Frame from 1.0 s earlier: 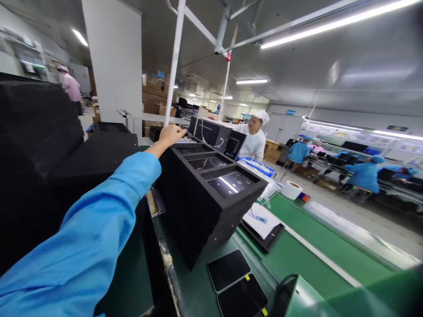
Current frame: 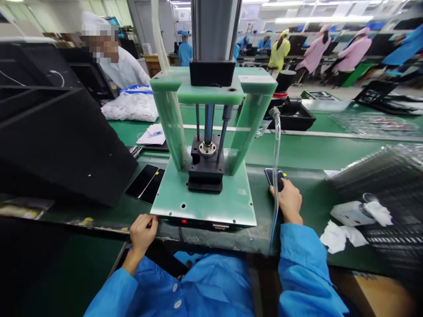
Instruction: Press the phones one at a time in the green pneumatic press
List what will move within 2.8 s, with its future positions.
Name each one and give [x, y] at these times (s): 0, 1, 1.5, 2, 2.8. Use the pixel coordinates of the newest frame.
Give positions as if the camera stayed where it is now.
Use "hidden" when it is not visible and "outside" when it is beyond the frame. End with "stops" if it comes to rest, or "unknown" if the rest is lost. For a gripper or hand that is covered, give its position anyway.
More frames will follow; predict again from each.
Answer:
black phone with yellow tab: [275, 180] hidden hidden [301, 190] [296, 184]

